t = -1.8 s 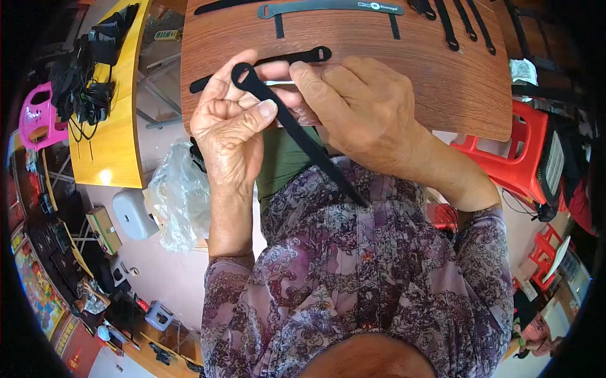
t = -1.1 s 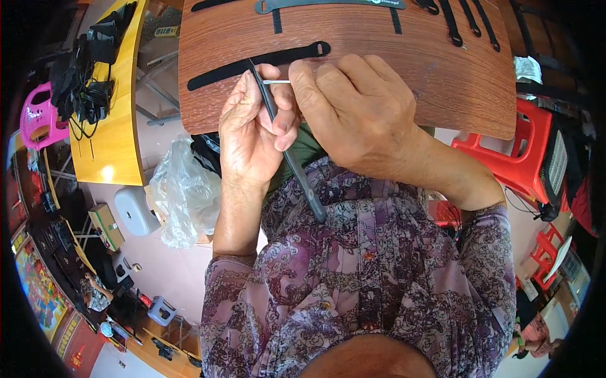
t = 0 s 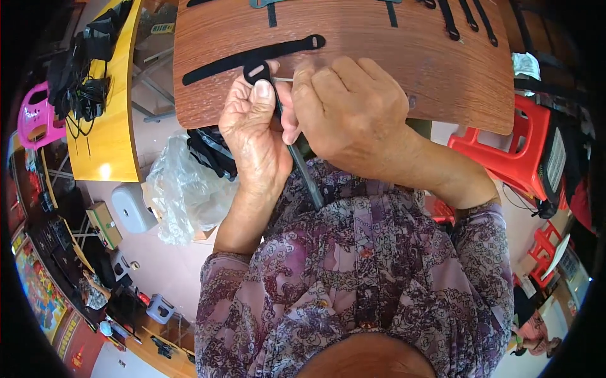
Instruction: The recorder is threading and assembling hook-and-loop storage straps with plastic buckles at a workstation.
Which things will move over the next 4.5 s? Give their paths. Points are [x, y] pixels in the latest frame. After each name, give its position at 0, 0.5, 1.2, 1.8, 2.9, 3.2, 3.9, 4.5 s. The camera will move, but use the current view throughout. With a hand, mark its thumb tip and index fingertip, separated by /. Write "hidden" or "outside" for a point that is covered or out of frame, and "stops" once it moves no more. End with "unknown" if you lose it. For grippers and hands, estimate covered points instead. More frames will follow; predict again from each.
black hook-and-loop strap: [291, 149] [294, 150] [281, 117] [288, 130] [309, 145] [308, 145] [292, 132] hidden
grey strap with white logo: [296, 157] [299, 160] [292, 157] hidden [312, 157] [311, 157] [269, 76] [228, 4]
small screwdriver with clear blue handle: [289, 80] [297, 82] [302, 81] hidden hidden [322, 70] [312, 59] [303, 51]
left hand: [259, 74]/[268, 64] [262, 75]/[277, 65] [268, 71]/[273, 84] [274, 59]/[280, 66] [314, 66]/[324, 72] [306, 66]/[307, 83] [303, 60]/[321, 84] [265, 47]/[274, 44]
right hand: [306, 104]/[318, 98] [306, 107]/[320, 100] [312, 104]/[329, 95] [313, 103]/[302, 73] [320, 107]/[316, 55] [322, 101]/[323, 55] [331, 90]/[309, 72] [313, 54]/[293, 52]

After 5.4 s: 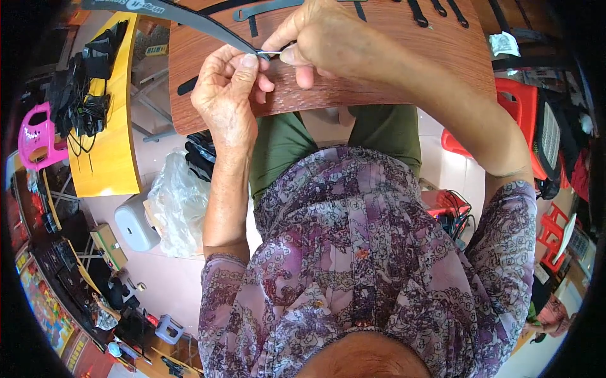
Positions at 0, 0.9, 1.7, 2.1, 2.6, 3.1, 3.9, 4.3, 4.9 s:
black hook-and-loop strap: hidden hidden [254, 40] outside outside [334, 14] [413, 7] [321, 67] [291, 78]
grey strap with white logo: [185, 16] [271, 21] hidden hidden hidden hidden hidden hidden hidden
small screwdriver with clear blue handle: [279, 53] [303, 59] [341, 69] [354, 23] [380, 19] [421, 38] [478, 34] [367, 39] [320, 82]
left hand: [248, 53]/[250, 47] [278, 48]/[276, 58] [287, 50]/[287, 27] [325, 1]/[323, 9] [374, 3]/[369, 21] [252, 83]/[251, 60] [234, 60]/[241, 52] [328, 47]/[315, 19] [294, 85]/[296, 80]
right hand: [283, 42]/[275, 62] [324, 68]/[331, 63] [306, 60]/[309, 86] [362, 23]/[350, 49] [391, 25]/[387, 41] outside [490, 29]/[477, 25] [374, 44]/[364, 64] [325, 85]/[316, 64]

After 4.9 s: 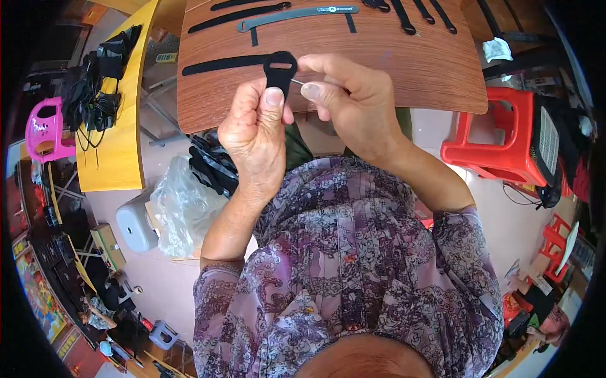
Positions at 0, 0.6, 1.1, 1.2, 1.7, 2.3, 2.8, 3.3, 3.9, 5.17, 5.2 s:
black hook-and-loop strap: [277, 81] [280, 108] [258, 130] [264, 114] [261, 117] [263, 116] [282, 122] [283, 127] [278, 119] [274, 116] [274, 117]
small screwdriver with clear blue handle: [303, 84] [306, 90] [299, 75] [294, 78] [324, 133] [339, 129] [341, 132] [317, 114] [311, 104] [322, 122] [322, 123]
left hand: [278, 86]/[282, 83] [281, 84]/[291, 89] [241, 99]/[264, 65] [245, 80]/[267, 68] [257, 89]/[268, 93] [272, 92]/[277, 106] [285, 89]/[292, 104] [294, 92]/[299, 111] [290, 88]/[295, 97] [295, 130]/[289, 103] [296, 131]/[290, 105]
right hand: [308, 87]/[299, 69] [312, 97]/[296, 78] [304, 82]/[287, 72] [298, 79]/[282, 78] [299, 117]/[277, 108] [308, 110]/[287, 103] [322, 119]/[297, 98] [323, 116]/[297, 87] [316, 107]/[293, 97] [328, 113]/[307, 110] [329, 115]/[307, 111]

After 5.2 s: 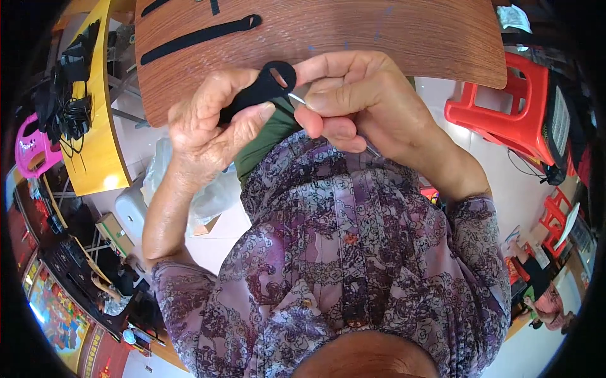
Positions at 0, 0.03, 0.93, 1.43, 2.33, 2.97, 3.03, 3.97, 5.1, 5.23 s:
black hook-and-loop strap: [244, 99] [244, 101] [243, 80] [233, 85] [230, 87] [235, 96] [231, 95] [231, 94] [240, 144] [236, 131]
small screwdriver with clear blue handle: [305, 102] [305, 103] [307, 124] [292, 131] [255, 105] [248, 101] [248, 101] [251, 107] [234, 98] [228, 93]
left hand: [273, 111]/[262, 80] [275, 112]/[264, 82] [235, 90]/[229, 71] [235, 99]/[232, 87] [234, 98]/[230, 92] [229, 98]/[220, 98] [229, 102]/[220, 102] [230, 104]/[223, 102] [216, 119]/[226, 126] [206, 114]/[218, 123]
right hand: [312, 92]/[285, 86] [313, 93]/[286, 86] [268, 104]/[247, 102] [266, 118]/[262, 131] [258, 109]/[239, 103] [256, 107]/[237, 104] [255, 114]/[251, 111] [260, 111]/[243, 107] [236, 116]/[230, 102] [233, 106]/[237, 93]

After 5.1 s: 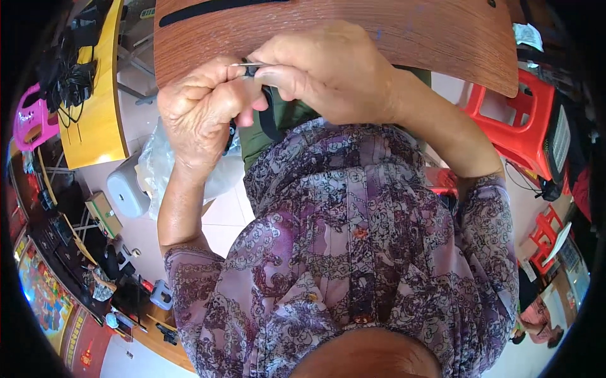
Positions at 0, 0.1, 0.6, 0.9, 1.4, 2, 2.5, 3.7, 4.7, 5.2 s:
black hook-and-loop strap: [267, 113] [265, 99] [264, 104] [274, 100] [279, 106] [285, 99] [292, 60] [324, 88] [533, 49] hidden
grey strap with white logo: [250, 72] [250, 64] [246, 48] [252, 35] [270, 70] [296, 123] [311, 85] [327, 76] [351, 56] [137, 99]
small screwdriver with clear blue handle: [267, 64] [260, 59] [275, 39] [291, 31] [303, 32] [322, 24] [353, 34] [363, 21] [551, 97] [576, 123]
left hand: [245, 83]/[255, 92] [237, 74]/[248, 87] [236, 54]/[244, 76] [249, 50]/[252, 64] [278, 49]/[260, 73] [288, 58]/[264, 66] [279, 52]/[276, 51] [303, 15]/[304, 60] [278, 109]/[238, 125] [102, 148]/[110, 156]
right hand: [267, 84]/[262, 68] [263, 73]/[269, 60] [260, 61]/[273, 50] [263, 45]/[274, 42] [272, 52]/[272, 59] [285, 42]/[282, 53] [306, 8]/[308, 43] [324, 42]/[339, 67] [528, 23]/[522, 45] unknown

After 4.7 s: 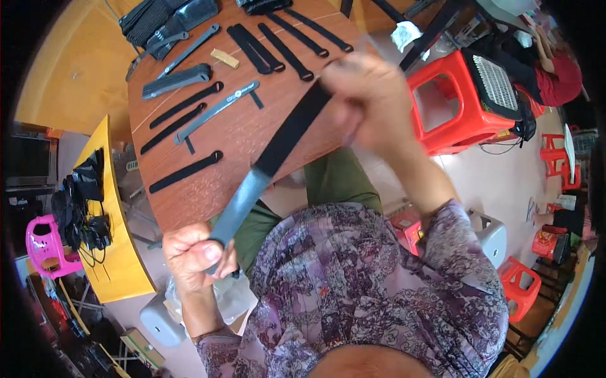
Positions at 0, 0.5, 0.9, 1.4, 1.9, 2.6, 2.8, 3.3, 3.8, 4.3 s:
black hook-and-loop strap: [294, 128] [399, 71] [266, 140] [313, 117] [308, 129] stops
grey strap with white logo: [242, 201] [152, 254] [149, 225] [183, 205] [203, 193] [220, 195] [214, 194] [197, 196] [204, 178] [230, 172]
small screwdriver with clear blue handle: [401, 94] [457, 72] [361, 87] [356, 78] [356, 71] [201, 51] [196, 55] hidden hidden hidden
left hand: [213, 249]/[206, 260] [139, 283]/[144, 289] [139, 282]/[149, 287] [147, 264]/[164, 265] [185, 244]/[196, 244] [211, 228]/[221, 233] [209, 223]/[218, 227] [189, 218]/[199, 222] [179, 208]/[185, 209] [201, 206]/[202, 204]
right hand: [327, 71]/[340, 92] [462, 36]/[460, 49] [339, 57]/[349, 76] [346, 93]/[361, 90] [358, 72]/[354, 67] [214, 48]/[212, 48] [206, 50]/[206, 51] [174, 133]/[175, 136] [226, 160]/[215, 157] [266, 157]/[254, 147]

